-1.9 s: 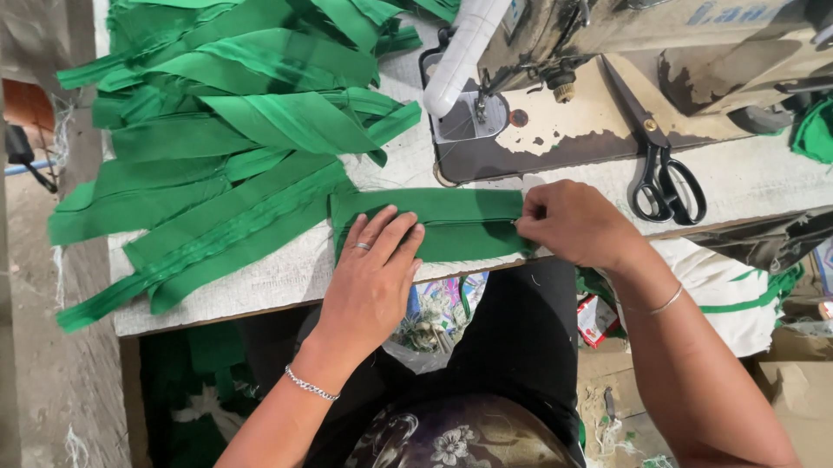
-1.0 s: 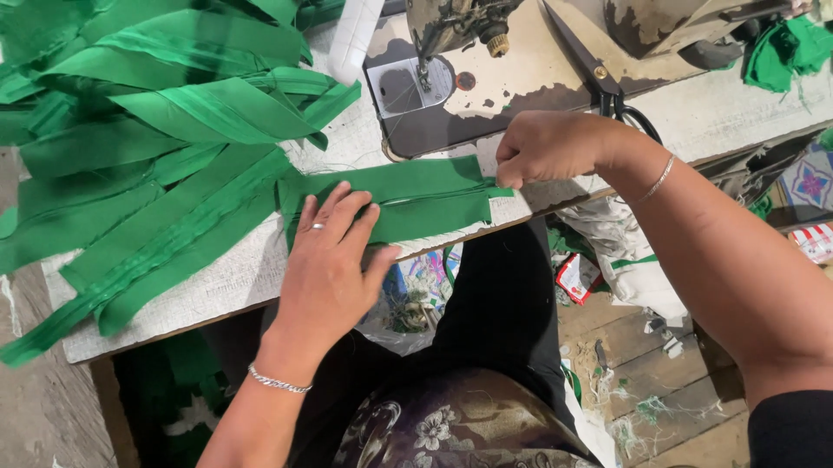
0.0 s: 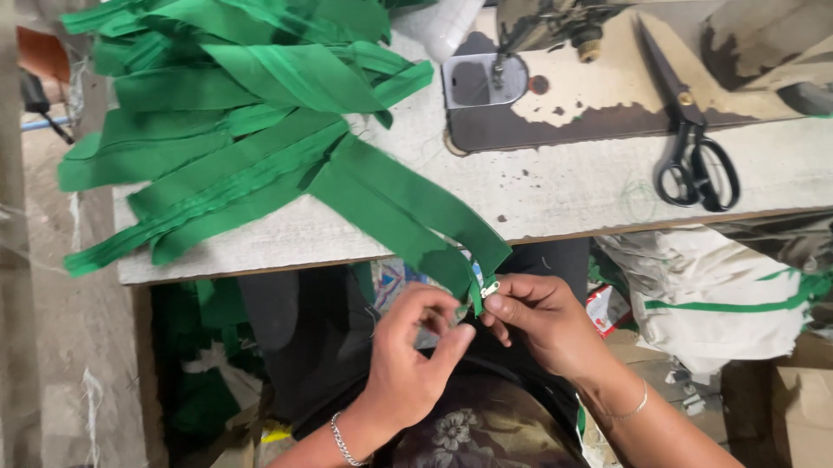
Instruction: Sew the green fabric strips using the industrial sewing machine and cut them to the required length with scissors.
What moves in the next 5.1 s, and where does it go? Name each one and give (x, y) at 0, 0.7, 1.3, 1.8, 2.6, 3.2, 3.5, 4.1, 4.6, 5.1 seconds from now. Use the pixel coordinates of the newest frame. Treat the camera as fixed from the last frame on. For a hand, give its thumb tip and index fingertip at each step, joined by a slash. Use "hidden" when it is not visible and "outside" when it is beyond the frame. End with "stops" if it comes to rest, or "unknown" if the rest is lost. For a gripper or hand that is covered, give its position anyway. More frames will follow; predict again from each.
green zippered fabric strip: (410, 218) (403, 217) (405, 216) (408, 233) (401, 235) (385, 223) (398, 235) (400, 224) stops
small metal zipper slider: (489, 289) (456, 327) (464, 319) (469, 337) (453, 354) (435, 336) (433, 356) hidden hidden (405, 333)
left hand: (468, 325)/(457, 307) (441, 343)/(441, 341) (463, 331)/(457, 330) (455, 342)/(452, 348) (456, 345)/(452, 347) (426, 334)/(424, 349) (431, 346)/(420, 363) (413, 334)/(414, 353) (404, 332)/(396, 350) (407, 344)/(414, 336)
right hand: (487, 302)/(487, 322) (458, 341)/(465, 359) (464, 328)/(479, 351) (465, 349)/(492, 370) (443, 363)/(440, 368) (424, 344)/(429, 368) (429, 365)/(415, 376) (415, 233)/(388, 187) (415, 224)/(391, 175) (415, 226)/(396, 173)

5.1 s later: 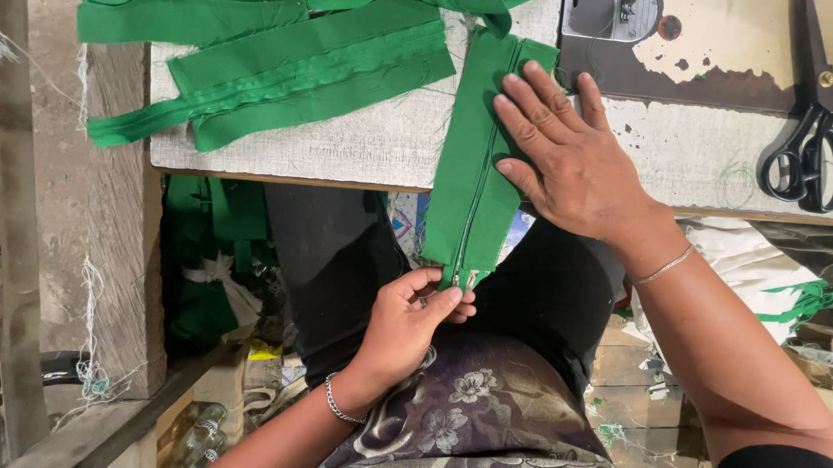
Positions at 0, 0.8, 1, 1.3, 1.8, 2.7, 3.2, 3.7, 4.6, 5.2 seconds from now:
green zippered fabric strip: (484, 156) (489, 156) (489, 151) (493, 155) (496, 152) (494, 150) (516, 170) (521, 171) (526, 169) (524, 182)
small metal zipper slider: (456, 279) (460, 282) (461, 280) (463, 281) hidden hidden (525, 163) (530, 161) (535, 168) (529, 163)
left hand: (458, 291)/(463, 284) (464, 287)/(463, 294) (463, 287)/(462, 290) (465, 289)/(465, 285) (464, 292)/(480, 276) (461, 286)/(461, 293) (471, 298)/(468, 305) (471, 286)/(472, 297) (457, 293)/(460, 290) (486, 339)/(484, 322)
right hand: (502, 164)/(497, 97) (501, 192)/(484, 148) (499, 192)/(489, 135) (518, 181)/(522, 129) (466, 301)/(473, 273) (479, 274)/(476, 278) (537, 172)/(548, 164) (528, 185)/(536, 164) (557, 189)/(566, 176) (504, 295)/(500, 312)

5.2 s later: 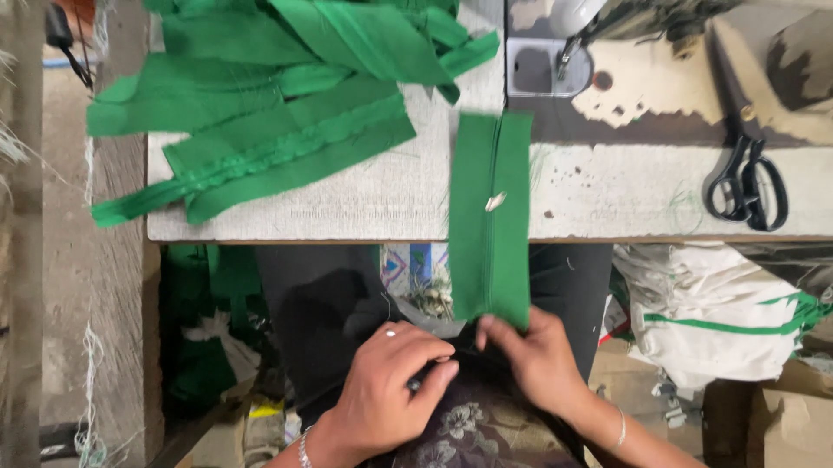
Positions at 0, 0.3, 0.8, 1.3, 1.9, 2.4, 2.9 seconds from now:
green zippered fabric strip: (492, 218) (475, 427) (403, 368) (314, 340) (254, 317) hidden hidden
small metal zipper slider: (495, 202) (456, 261) (379, 377) (301, 349) hidden hidden hidden
left hand: (462, 371)/(460, 355) (479, 458)/(497, 395) (374, 378)/(390, 329) (283, 360)/(295, 315) (235, 324)/(229, 303) (239, 212)/(249, 223) (230, 305)/(253, 306)
right hand: (483, 326)/(481, 343) (510, 453)/(539, 443) (524, 302)/(535, 321) (500, 288)/(502, 276) (491, 310)/(488, 291) (490, 326)/(481, 296) (225, 254)/(177, 187)

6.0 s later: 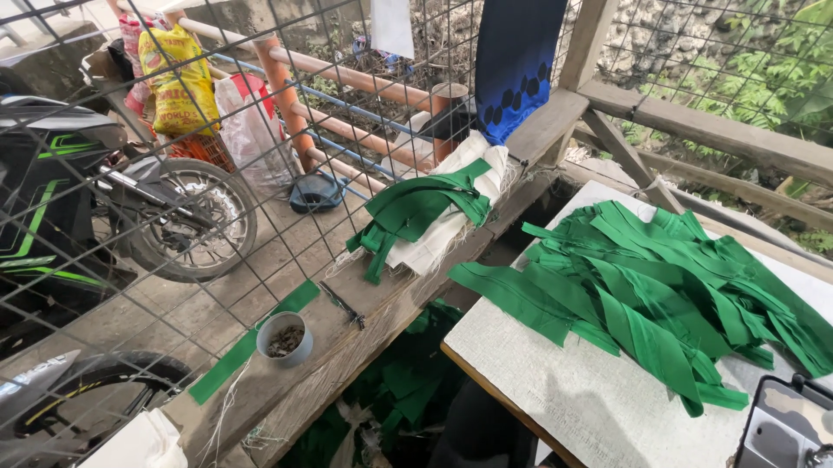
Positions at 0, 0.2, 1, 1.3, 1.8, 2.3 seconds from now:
green zippered fabric strip: hidden outside (583, 415) (615, 405) (631, 403) (632, 403)

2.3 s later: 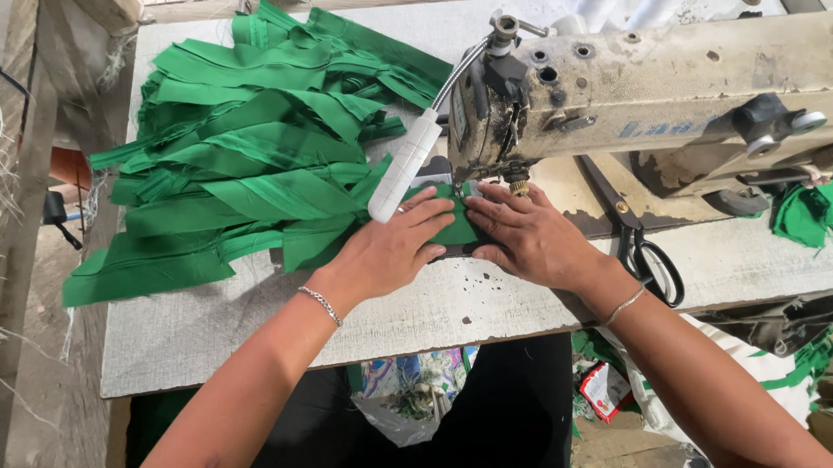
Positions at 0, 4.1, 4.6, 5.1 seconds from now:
green zippered fabric strip: (384, 227) (336, 259) (346, 252) (226, 337)
left hand: (441, 250)/(448, 218) (436, 323)/(413, 237) (447, 316)/(423, 232) (316, 401)/(317, 324)

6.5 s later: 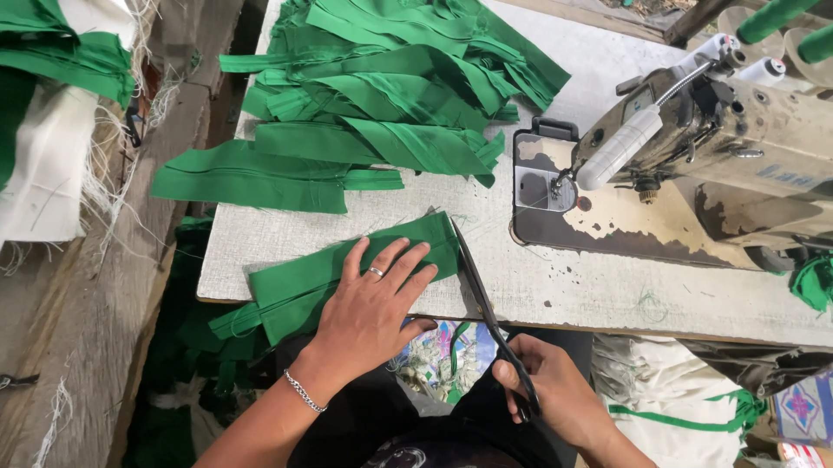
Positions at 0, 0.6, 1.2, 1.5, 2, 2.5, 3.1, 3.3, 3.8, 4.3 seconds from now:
green zippered fabric strip: (351, 276) (353, 274) (422, 303) (416, 304) (418, 303) (416, 302) (418, 314) (427, 317) (451, 306) (437, 323)
black-handled scissors: (492, 322) (653, 284) (711, 237) (711, 237) (685, 252) (572, 380) (709, 251) (717, 236) stops
left hand: (431, 323)/(432, 269) (433, 325)/(433, 274) (473, 341)/(484, 324) (455, 336)/(486, 314) (463, 318)/(483, 315) (462, 316)/(481, 315) (492, 351)/(484, 308) (482, 318)/(477, 317) (500, 284)/(499, 257) (493, 266)/(493, 260)
right hand: (491, 361)/(504, 374) (634, 320)/(644, 333) (502, 320)/(494, 264) (645, 272)/(658, 249) (692, 308)/(695, 282) (591, 430)/(587, 444) (697, 296)/(720, 283) (564, 277)/(571, 222) (564, 219)/(561, 185) (604, 224)/(604, 219)

